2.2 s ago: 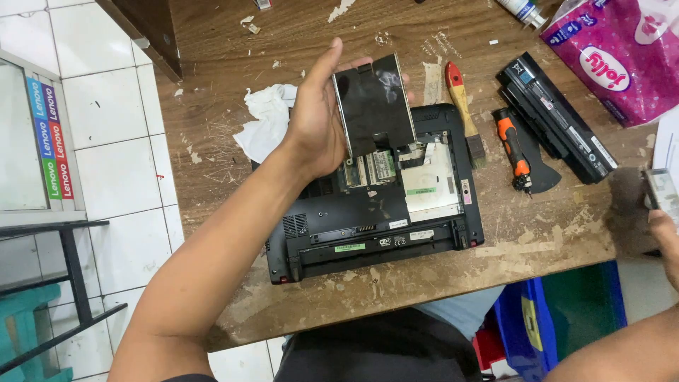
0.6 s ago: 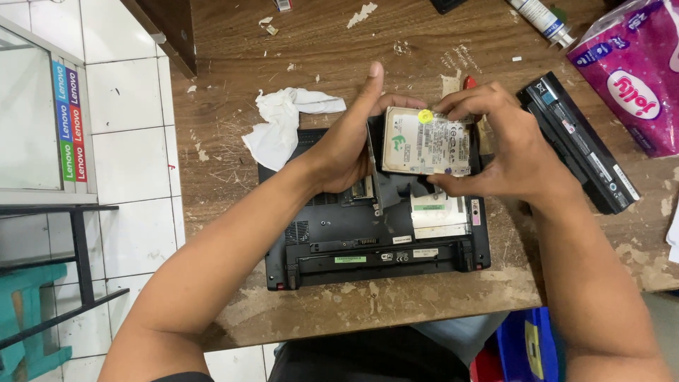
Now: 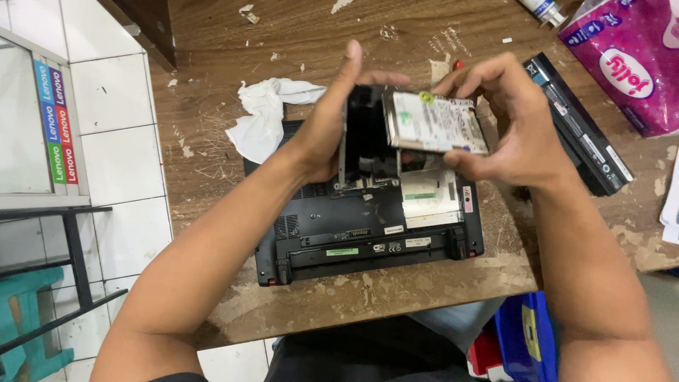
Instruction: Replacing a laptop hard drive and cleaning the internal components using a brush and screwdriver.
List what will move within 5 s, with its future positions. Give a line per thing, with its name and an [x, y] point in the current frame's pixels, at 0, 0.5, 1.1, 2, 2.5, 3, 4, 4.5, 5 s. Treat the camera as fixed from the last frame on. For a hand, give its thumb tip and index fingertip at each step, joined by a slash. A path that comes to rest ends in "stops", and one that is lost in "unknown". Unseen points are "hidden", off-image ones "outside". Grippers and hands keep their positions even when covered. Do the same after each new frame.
metal hard drive caddy with foil cover: [371, 138] [364, 126] [341, 177] stops
laptop hard drive: [435, 123] [496, 75] [514, 62] [523, 58] [526, 60] [517, 66] [502, 129] [501, 131] [513, 117]
left hand: [353, 48]/[411, 90] [383, 82]/[397, 79] [372, 140]/[362, 139] [439, 152]/[433, 161] [446, 194]/[414, 199] [410, 174]/[423, 173] [440, 127]/[447, 102] [418, 122]/[421, 113] [418, 180]/[427, 106]
right hand: [447, 155]/[462, 92] [534, 87]/[487, 24] [550, 62]/[518, 9] [563, 51]/[538, 6] [570, 45]/[540, 32] [558, 51]/[527, 43] [516, 169]/[515, 25] [527, 167]/[486, 55] [499, 152]/[546, 86]

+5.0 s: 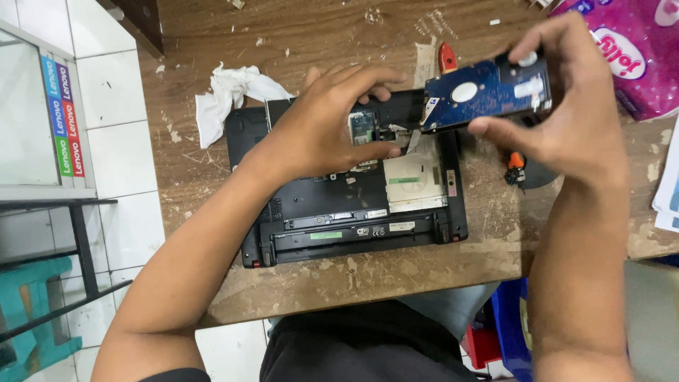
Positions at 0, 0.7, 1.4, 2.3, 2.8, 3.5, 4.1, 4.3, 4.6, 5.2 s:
metal hard drive caddy with foil cover: [278, 112] [278, 112] [278, 112] [278, 112] [278, 112] [278, 112] [308, 136] [308, 138] [313, 133] [384, 104]
laptop hard drive: [488, 91] [417, 166] [412, 157] [408, 151] [407, 151] [406, 153] [408, 156] [406, 159] [404, 164] [410, 163]
left hand: [397, 158]/[403, 82] [365, 102]/[358, 80] [369, 105]/[360, 85] [365, 100]/[355, 77] [362, 106]/[351, 82] [329, 71]/[300, 64] [305, 104]/[256, 100] [298, 108]/[263, 105] [293, 98]/[273, 99] [367, 77]/[365, 42]
right hand: [474, 128]/[520, 58] [396, 178]/[445, 190] [385, 173]/[439, 166] [383, 169]/[432, 163] [381, 167]/[429, 160] [387, 169]/[439, 168] [385, 168]/[430, 160] [382, 169]/[429, 158] [384, 173]/[433, 155] [417, 109]/[415, 68]

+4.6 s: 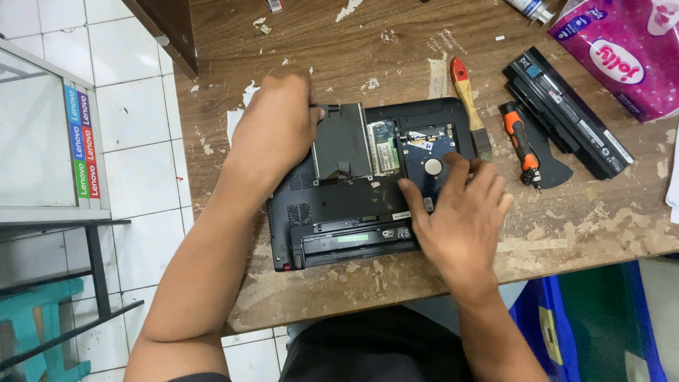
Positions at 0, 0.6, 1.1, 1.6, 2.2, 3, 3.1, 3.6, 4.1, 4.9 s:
metal hard drive caddy with foil cover: [341, 142] [420, 110] [453, 113] [453, 144] [438, 154] [434, 153] [433, 154] [435, 151] [438, 138] [358, 11]
left hand: [317, 113]/[299, 114] [393, 89]/[392, 58] [421, 166]/[422, 116] [406, 150]/[403, 124] [399, 139]/[400, 132] [389, 194]/[381, 168] [392, 193]/[391, 163] [399, 194]/[402, 160] [424, 149]/[400, 136] [300, 30]/[313, 31]
right hand: [407, 179]/[451, 162] [436, 117]/[432, 81] [472, 149]/[474, 137] [471, 165]/[455, 123] [433, 145]/[443, 137] [444, 155]/[437, 132] [443, 152]/[439, 136] [438, 146]/[436, 137] [446, 127]/[454, 123] [447, 170]/[446, 132]

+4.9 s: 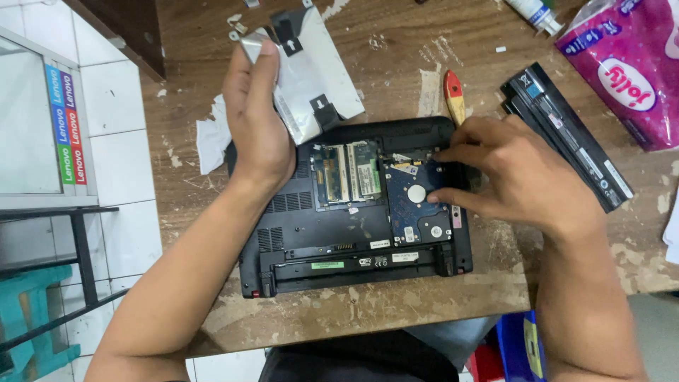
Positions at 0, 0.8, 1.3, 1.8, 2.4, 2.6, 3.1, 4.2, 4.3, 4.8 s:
metal hard drive caddy with foil cover: [304, 74] [366, 109] [426, 189] [413, 176] [401, 162] [397, 158] [392, 158] [408, 158] stops
laptop hard drive: [419, 199] [417, 203] [446, 172] [408, 131] [401, 129] [400, 128] [409, 126] [417, 142] stops
left hand: [269, 49]/[285, 50] [348, 85]/[362, 89] [415, 164]/[413, 160] [410, 152]/[370, 111] [419, 161]/[386, 143] [425, 174]/[395, 129] [419, 176]/[397, 130] [415, 170]/[413, 133] [414, 169]/[413, 131] [419, 173]/[415, 136]
right hand: [432, 201]/[435, 159] [437, 179]/[441, 169] [469, 129]/[479, 122] [455, 141]/[454, 128] [431, 152]/[440, 126] [428, 151]/[436, 128] [425, 153]/[436, 130] [435, 150]/[457, 139] [434, 150]/[457, 137] [442, 152]/[464, 139]

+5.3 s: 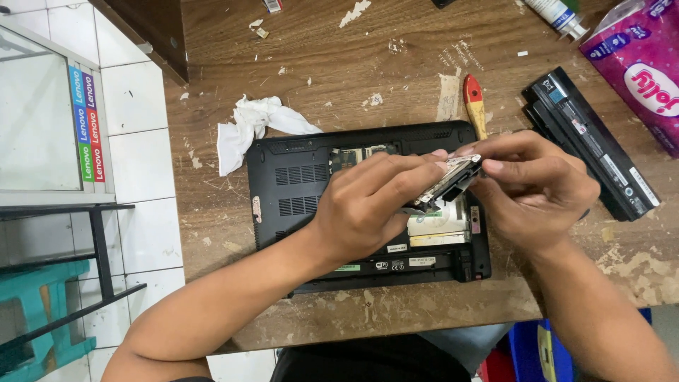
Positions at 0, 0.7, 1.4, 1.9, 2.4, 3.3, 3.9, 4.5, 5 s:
metal hard drive caddy with foil cover: [446, 189] [446, 186] [437, 197] [425, 178] [440, 194] [414, 171] [441, 228] [454, 249] [448, 257]
laptop hard drive: [446, 178] [446, 176] [432, 190] [428, 162] [436, 188] [403, 164] [431, 222] [441, 237] [435, 247]
left hand: [395, 179]/[440, 169] [393, 174]/[442, 165] [426, 210]/[437, 182] [439, 188]/[422, 169] [451, 212]/[435, 188] [449, 196]/[424, 102] [468, 235]/[471, 166] [455, 275]/[468, 174] [458, 263]/[467, 201]
right hand: [464, 169]/[495, 175] [466, 172]/[496, 169] [468, 196]/[488, 189] [466, 179]/[491, 151] [480, 186]/[520, 150] [419, 196]/[483, 173] [469, 222]/[486, 187] [487, 189]/[495, 181] [489, 198]/[486, 198]

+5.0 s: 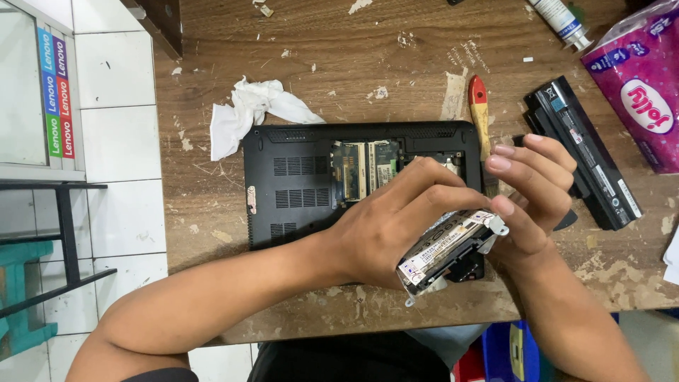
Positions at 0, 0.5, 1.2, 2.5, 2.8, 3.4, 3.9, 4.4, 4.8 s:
metal hard drive caddy with foil cover: [458, 258] [406, 186] [393, 207] [399, 153] [401, 164] [412, 152] [416, 158] [413, 151] [405, 143]
laptop hard drive: [446, 247] [408, 149] [400, 150] [401, 118] [404, 122] [414, 112] [423, 120] [422, 119] hidden
orange and black screwdriver: hidden hidden [537, 195] [540, 132] [530, 137] [526, 137] [530, 173] [517, 196] [506, 192]
left hand: [469, 265]/[482, 203] [447, 201]/[461, 175] [409, 218]/[430, 215] [431, 157]/[416, 121] [420, 148]/[401, 116] [418, 131]/[418, 102] [439, 166]/[438, 148] [439, 169]/[438, 151] [427, 149]/[430, 128]
right hand: [501, 202]/[503, 201] [430, 227]/[484, 180] [526, 145]/[546, 150] [547, 117]/[574, 107] [534, 112]/[561, 111] [536, 116]/[561, 111] [526, 157]/[522, 191] [509, 221]/[547, 181] [494, 227]/[550, 202]

